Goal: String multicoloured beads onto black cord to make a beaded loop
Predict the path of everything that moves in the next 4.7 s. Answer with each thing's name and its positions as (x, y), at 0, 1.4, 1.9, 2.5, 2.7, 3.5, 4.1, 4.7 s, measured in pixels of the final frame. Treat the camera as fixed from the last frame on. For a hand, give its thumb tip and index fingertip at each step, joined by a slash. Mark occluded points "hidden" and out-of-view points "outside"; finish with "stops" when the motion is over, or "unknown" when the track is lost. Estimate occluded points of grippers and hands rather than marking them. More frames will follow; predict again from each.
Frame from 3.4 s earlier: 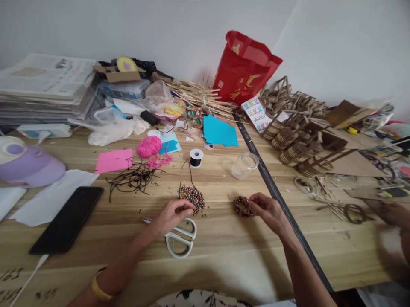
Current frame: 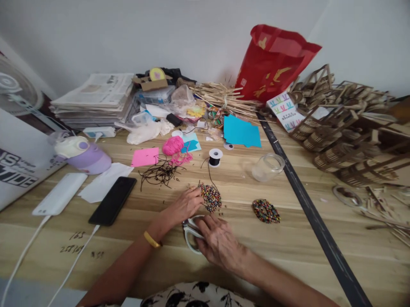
white-handled scissors: (191, 229) (199, 225) (190, 252) stops
length of black cord: (210, 177) (210, 177) (201, 177) (197, 178) (202, 178) (207, 183) (227, 181) (230, 184)
left hand: (202, 204)/(201, 208) (198, 193)/(198, 194) (191, 189)/(192, 189) (193, 186)/(193, 187) (199, 191)/(199, 193) (209, 204)/(211, 206) (186, 205)/(193, 192) (174, 191)/(179, 177)
right hand: (199, 238)/(195, 229) (215, 236)/(212, 231) (205, 264)/(198, 257) (220, 219)/(226, 196) (213, 219)/(221, 194) (212, 200)/(202, 196) (227, 192)/(221, 194) (232, 195)/(228, 199)

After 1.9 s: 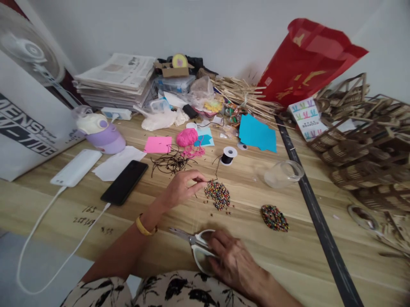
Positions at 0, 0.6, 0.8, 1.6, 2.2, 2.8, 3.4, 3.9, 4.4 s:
length of black cord: (216, 172) (212, 173) (216, 174) (221, 180) (242, 181) (245, 185) (247, 184) (245, 185) (238, 192)
left hand: (206, 183)/(207, 184) (209, 180)/(208, 181) (213, 186)/(212, 188) (221, 201)/(222, 203) (197, 198)/(205, 186) (184, 182)/(190, 169) (212, 159)/(217, 152) (197, 177)/(202, 167) (194, 177)/(201, 167)
right hand: (210, 258)/(204, 250) (228, 217)/(238, 196) (221, 216)/(233, 193) (227, 197)/(216, 192) (243, 192)/(236, 193) (248, 196)/(241, 200) (248, 195)/(242, 197) (247, 196)/(241, 201) (242, 204)/(233, 208)

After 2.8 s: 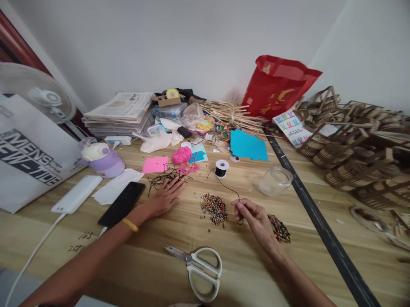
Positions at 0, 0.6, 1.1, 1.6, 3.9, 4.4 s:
length of black cord: (236, 194) (238, 193) (237, 195) (230, 202) hidden hidden
left hand: (180, 199)/(186, 185) (207, 174)/(211, 166) (192, 193)/(197, 182) (189, 192)/(195, 183) (219, 175)/(216, 152) (222, 174)/(219, 153)
right hand: (238, 205)/(234, 210) (239, 204)/(235, 208) (237, 205)/(234, 211) (233, 214)/(226, 219) unknown

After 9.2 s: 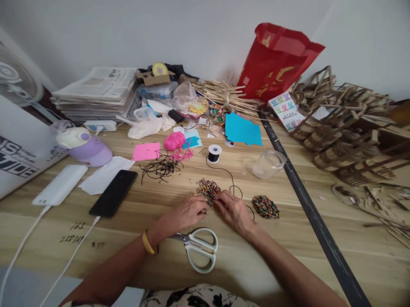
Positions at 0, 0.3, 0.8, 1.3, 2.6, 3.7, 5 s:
left hand: (204, 213)/(205, 215) (205, 213)/(206, 216) (208, 206)/(208, 206) (208, 203)/(206, 201) (209, 206)/(208, 203) stops
right hand: (217, 201)/(214, 203) (215, 207)/(212, 208) (217, 206)/(214, 209) (215, 205)/(213, 208) (216, 204)/(214, 208) (215, 205)/(213, 209) (212, 209)/(211, 209)

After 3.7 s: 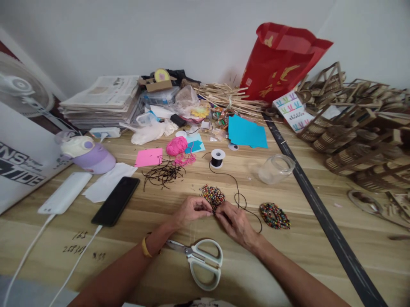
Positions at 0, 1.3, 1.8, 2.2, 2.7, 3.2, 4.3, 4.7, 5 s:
length of black cord: (238, 194) (238, 194) (238, 194) (238, 194) (237, 185) (237, 185) (239, 193) stops
left hand: (214, 217)/(211, 212) (213, 216)/(211, 216) (214, 220)/(212, 220) (213, 212)/(214, 213) (223, 223)/(222, 227) (217, 216)/(217, 218) (210, 216)/(208, 219) (204, 216)/(204, 217) (206, 215)/(205, 217)
right hand: (219, 215)/(217, 218) (216, 218)/(215, 219) (214, 222)/(214, 220) (221, 215)/(217, 214) (236, 196)/(237, 196) (231, 202)/(230, 203) (221, 215)/(216, 215) (219, 217)/(215, 217) (217, 220)/(213, 221)

